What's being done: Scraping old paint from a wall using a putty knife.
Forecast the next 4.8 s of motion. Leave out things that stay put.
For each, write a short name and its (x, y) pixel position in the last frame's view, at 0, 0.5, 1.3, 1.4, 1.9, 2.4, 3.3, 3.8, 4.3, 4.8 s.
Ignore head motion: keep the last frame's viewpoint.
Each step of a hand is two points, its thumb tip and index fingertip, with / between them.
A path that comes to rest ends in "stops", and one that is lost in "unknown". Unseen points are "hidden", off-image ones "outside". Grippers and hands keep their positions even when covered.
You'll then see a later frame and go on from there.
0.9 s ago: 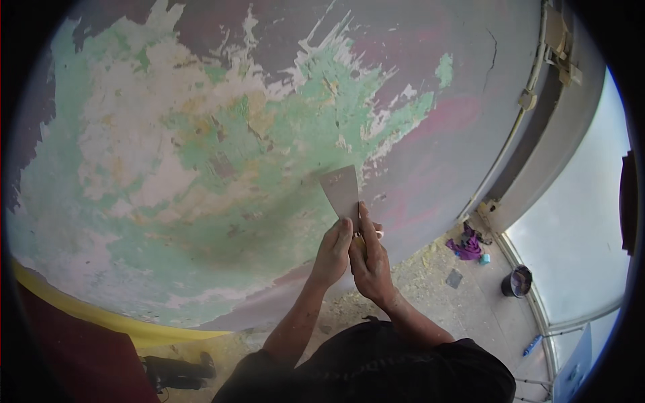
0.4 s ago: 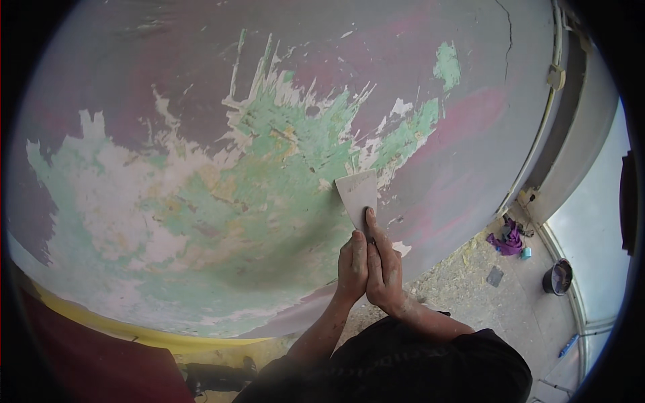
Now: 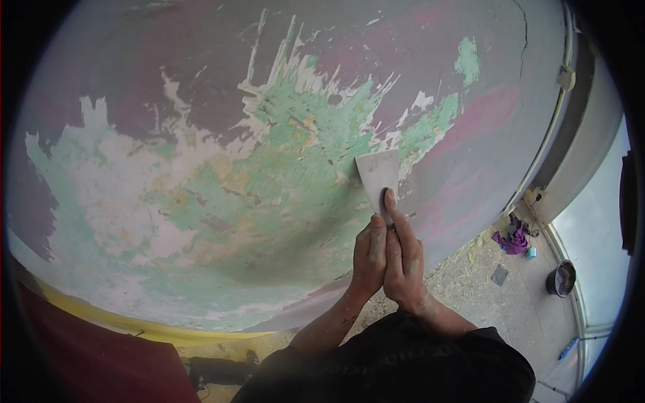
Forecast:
metal putty knife with wooden handle: (383, 195) (375, 225) (435, 327) (433, 323) (374, 355) (304, 363) (239, 345) (255, 333) (253, 330) (260, 329)
left hand: (380, 222)/(396, 229) (371, 244)/(401, 250) (437, 325)/(446, 327) (440, 322)/(448, 324) (374, 353)/(391, 349) (301, 360)/(319, 359) (281, 355)/(290, 349) (292, 357)/(299, 353) stops
right hand: (394, 235)/(391, 199) (389, 265)/(387, 231) (456, 342)/(443, 323) (458, 337)/(444, 322) (394, 363)/(378, 352) (295, 367)/(302, 364) (226, 343)/(232, 341) (241, 332)/(246, 329) (239, 330)/(246, 325) (245, 330)/(256, 324)

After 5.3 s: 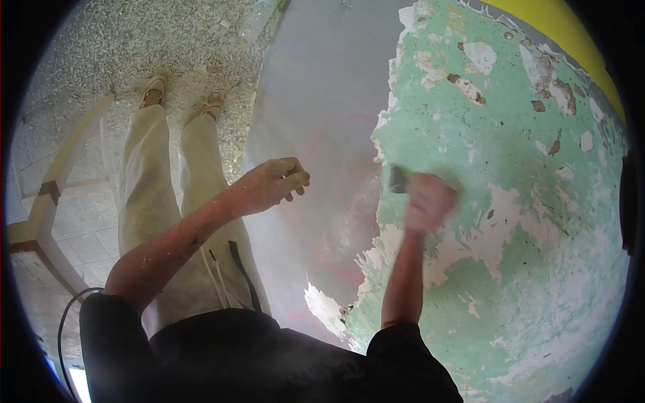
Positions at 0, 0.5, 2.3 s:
metal putty knife with wooden handle: (407, 183) (420, 190) (398, 157)
left hand: (307, 178)/(305, 185) (318, 189)/(313, 196) (309, 173)/(304, 181)
right hand: (452, 200)/(433, 208) (454, 197)/(443, 217) (427, 163)/(412, 170)

